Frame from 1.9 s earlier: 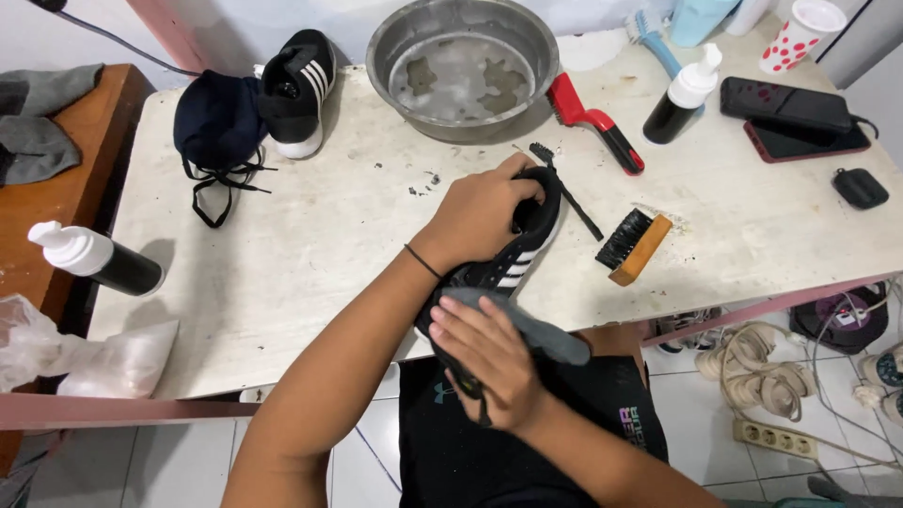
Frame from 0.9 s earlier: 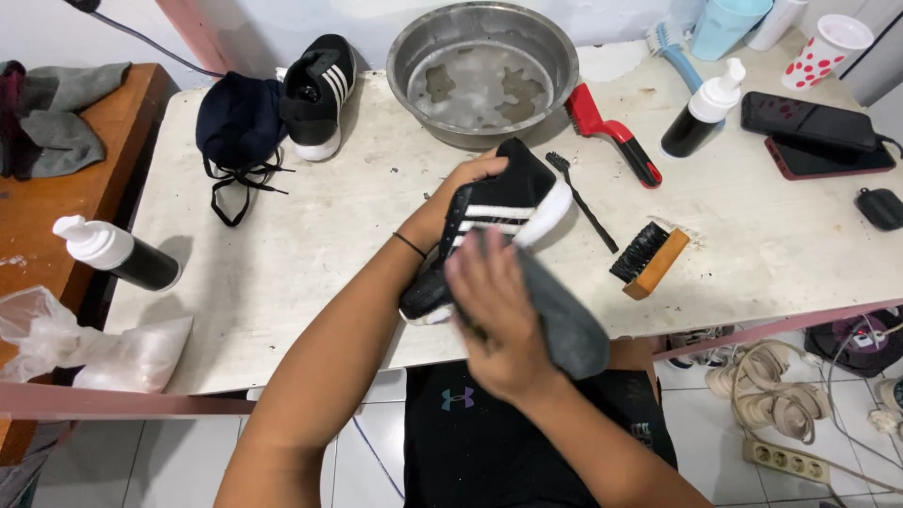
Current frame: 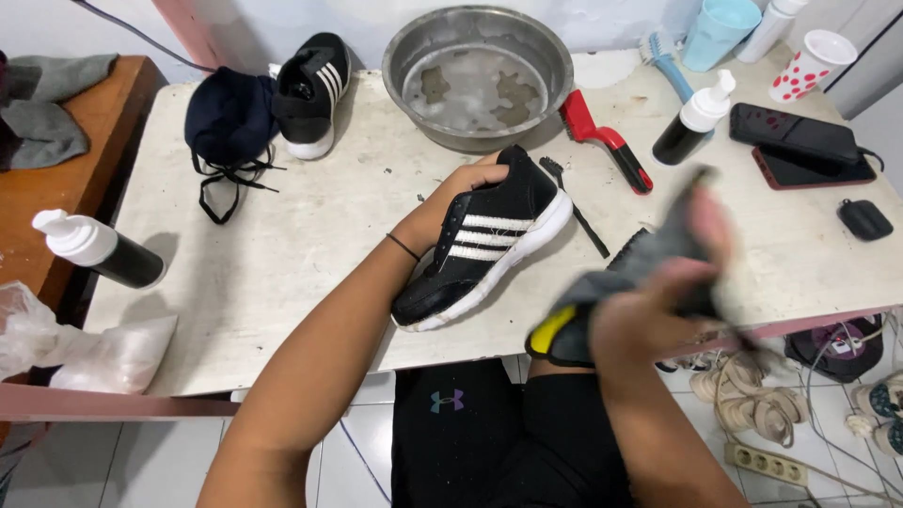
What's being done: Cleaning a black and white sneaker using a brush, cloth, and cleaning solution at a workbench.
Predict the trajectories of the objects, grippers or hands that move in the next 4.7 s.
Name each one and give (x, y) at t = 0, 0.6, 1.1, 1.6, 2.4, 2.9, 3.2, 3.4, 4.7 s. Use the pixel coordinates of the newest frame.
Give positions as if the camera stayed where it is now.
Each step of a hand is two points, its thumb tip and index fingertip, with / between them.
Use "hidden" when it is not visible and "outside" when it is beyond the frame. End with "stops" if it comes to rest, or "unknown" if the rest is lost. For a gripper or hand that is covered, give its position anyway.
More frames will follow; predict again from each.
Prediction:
black sneaker with white stripes: (483, 243) (487, 253) (487, 253) (484, 252) (489, 257) (492, 261) (501, 262) (513, 251) (509, 275)
gray and yellow cloth: (632, 282) (589, 269) (585, 292) (606, 294) (627, 271) (628, 295) (568, 323) (580, 317) (586, 309)
left hand: (515, 203)/(521, 197) (536, 201)/(554, 188) (537, 218)/(549, 198) (534, 220)/(547, 194) (542, 221)/(553, 201) (537, 218)/(541, 205) (522, 213)/(522, 201) (517, 212)/(521, 198) (528, 225)/(538, 210)
right hand: (695, 266)/(698, 212) (618, 234)/(631, 203) (607, 266)/(587, 230) (583, 236)/(573, 215) (642, 267)/(618, 238) (578, 293)/(577, 279) (587, 317)/(535, 295) (490, 333)/(480, 315) (607, 261)/(597, 251)

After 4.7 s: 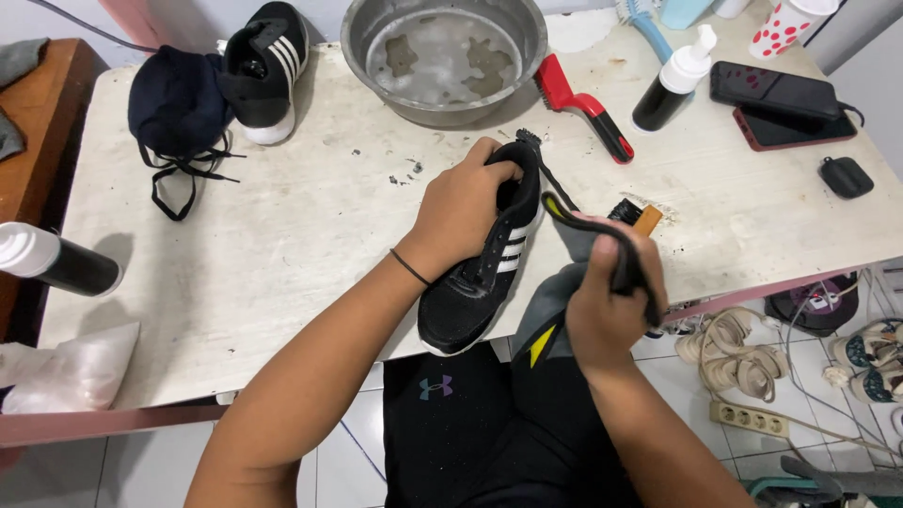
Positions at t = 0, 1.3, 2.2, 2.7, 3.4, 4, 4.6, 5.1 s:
black sneaker with white stripes: (491, 257) (488, 271) (488, 255) (496, 248) (496, 252) (499, 249) (500, 228) (507, 220)
gray and yellow cloth: (571, 289) (537, 300) (549, 299) (575, 319) (556, 280) (559, 271) (556, 280) (553, 322)
left hand: (508, 203)/(518, 186) (516, 213)/(521, 188) (516, 196)/(519, 186) (513, 192)/(513, 179) (495, 190)/(505, 177) (508, 182)/(507, 172) (522, 162)/(533, 151) (529, 166)/(537, 156)
right hand: (592, 239)/(581, 227) (514, 240)/(510, 240) (545, 299)/(506, 253) (561, 286)/(523, 268) (523, 258)/(524, 253) (544, 250)/(524, 248) (533, 236)/(534, 225) (539, 249)/(505, 235)

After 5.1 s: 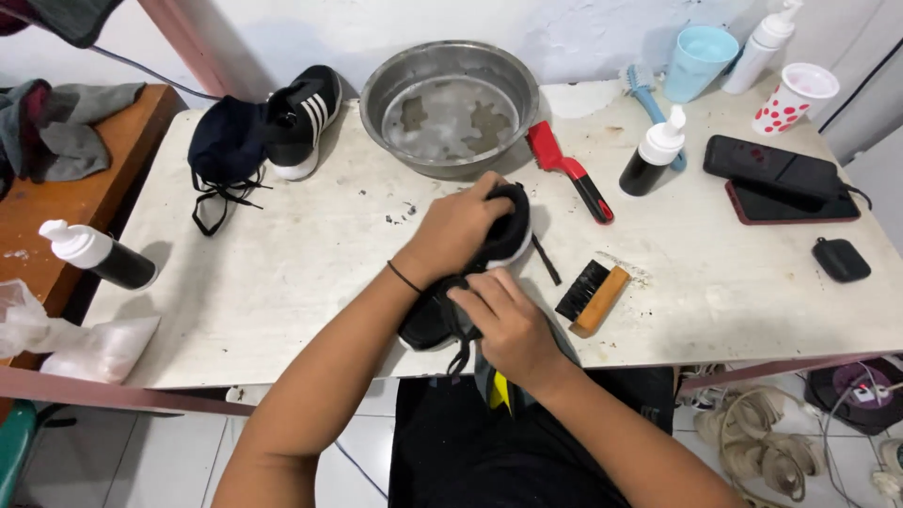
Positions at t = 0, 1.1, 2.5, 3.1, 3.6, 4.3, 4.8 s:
black sneaker with white stripes: (473, 265) (460, 268) (457, 259) (459, 262) (462, 262) (457, 269) (447, 272)
gray and yellow cloth: (487, 364) (482, 322) (492, 342) (469, 346) (742, 302) (623, 266) (617, 258)
left hand: (495, 219)/(506, 211) (493, 227)/(504, 212) (491, 216)/(507, 193) (504, 223)/(508, 206) (504, 235)/(508, 227) (514, 250)/(529, 215) (514, 248)/(528, 213)
right hand: (481, 294)/(455, 279) (480, 338)/(460, 287) (488, 282)/(482, 278) (456, 328)/(457, 307) (841, 253)/(834, 216) (509, 250)/(495, 252) (496, 260)/(493, 259)

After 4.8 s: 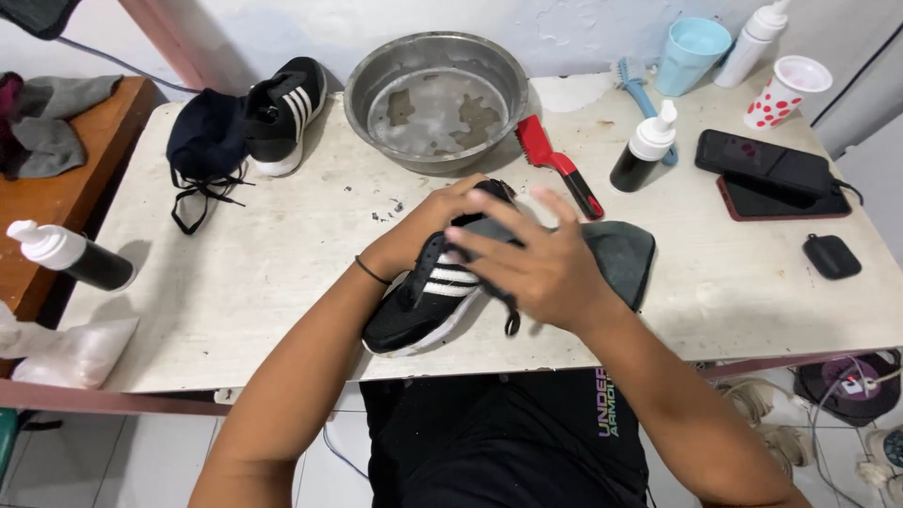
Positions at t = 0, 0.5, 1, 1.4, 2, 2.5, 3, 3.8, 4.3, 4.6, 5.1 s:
black sneaker with white stripes: (435, 275) (435, 276) (446, 273) (450, 267) (441, 265) (442, 270) (443, 269) stops
gray and yellow cloth: (607, 261) (605, 260) (570, 282) (566, 278) (555, 285) (566, 292) (564, 293) (567, 291) (568, 295) (566, 292) (590, 277)
left hand: (503, 250)/(517, 214) (493, 253)/(493, 232) (503, 242)/(509, 221) (498, 232)/(508, 211) (492, 223)/(500, 200) (502, 238)/(497, 214) (502, 231)/(498, 210) (498, 228)/(488, 219) (499, 221)/(492, 214) (499, 227)/(494, 214) (493, 224)/(487, 211)
right hand: (482, 264)/(481, 262) (481, 263)/(490, 260) (508, 229)/(515, 230) (523, 222)/(514, 198) (495, 235)/(495, 239) (483, 247)/(499, 248) (488, 235)/(503, 241) (483, 235)/(493, 240) (485, 240)/(504, 248) (490, 238)/(507, 248) (485, 265)/(496, 270)

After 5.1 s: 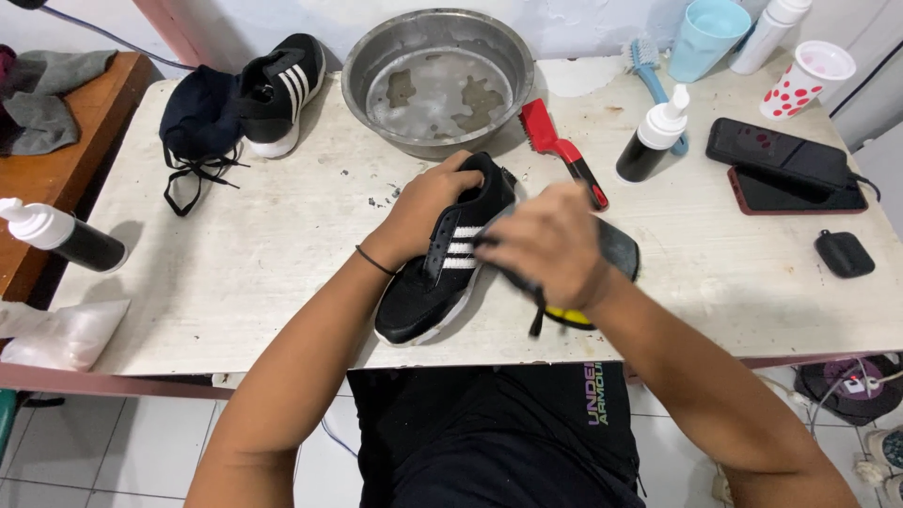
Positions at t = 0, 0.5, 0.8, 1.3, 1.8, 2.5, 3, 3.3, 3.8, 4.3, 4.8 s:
black sneaker with white stripes: (447, 254) (450, 249) (444, 254) (446, 258) (450, 257) (447, 269) (442, 266) (460, 257) (456, 237) (460, 206) (512, 276)
gray and yellow cloth: (593, 268) (583, 268) (584, 269) (588, 269) (585, 264) (579, 270) (579, 263) (576, 222) (574, 249) (780, 238) (675, 300)
left hand: (495, 209)/(489, 195) (490, 203)/(485, 191) (496, 205)/(489, 190) (497, 208)/(490, 190) (498, 210)/(490, 197) (498, 217)/(492, 200) (498, 218)/(493, 195) (498, 215)/(496, 199) (495, 194)/(506, 162) (440, 186)/(443, 141) (487, 296)/(504, 256)
right hand: (482, 252)/(494, 257) (463, 275)/(481, 280) (461, 266)/(479, 274) (461, 274)/(479, 279) (461, 284)/(477, 286) (453, 283)/(467, 286) (452, 268)/(466, 276) (592, 155)/(569, 150) (544, 165)/(548, 173) (857, 212)/(868, 175) (586, 372)/(658, 261)

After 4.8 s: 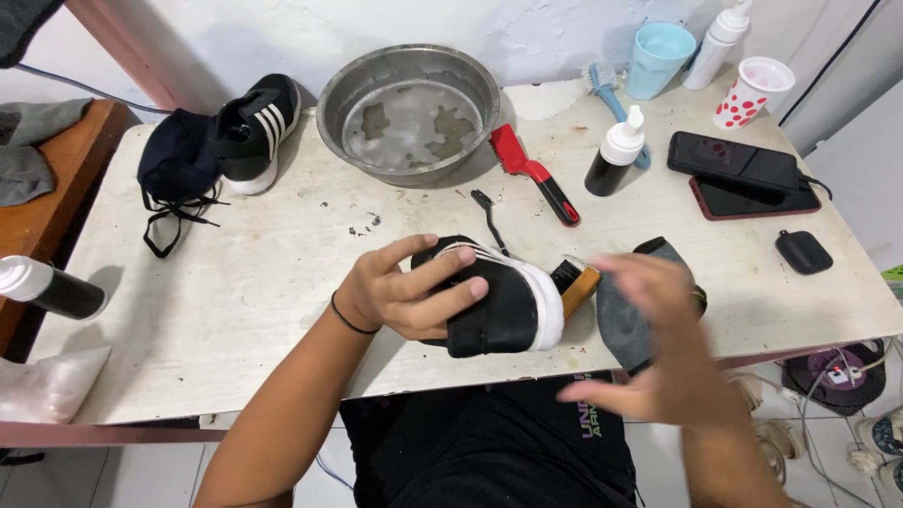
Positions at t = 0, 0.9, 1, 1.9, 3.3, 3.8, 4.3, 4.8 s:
black sneaker with white stripes: (487, 299) (422, 302) (446, 298) (414, 225) (443, 249) (437, 262) (440, 261) (444, 265)
wooden shoe brush with black bristles: (574, 285) (574, 285) (574, 285) (574, 285) (486, 310) (491, 320) (516, 310) (530, 302)
left hand: (464, 321)/(478, 281) (436, 400)/(416, 302) (462, 377)/(426, 275) (456, 243)/(405, 186) (473, 270)/(475, 236) (488, 303)/(485, 252) (475, 284)/(502, 260) (483, 289)/(507, 265)
right hand: (566, 387)/(620, 275) (415, 350)/(473, 315) (433, 341)/(498, 303) (536, 335)/(585, 244) (470, 321)/(548, 285) (493, 340)/(557, 292) (507, 334)/(543, 270) (519, 315)/(548, 256)

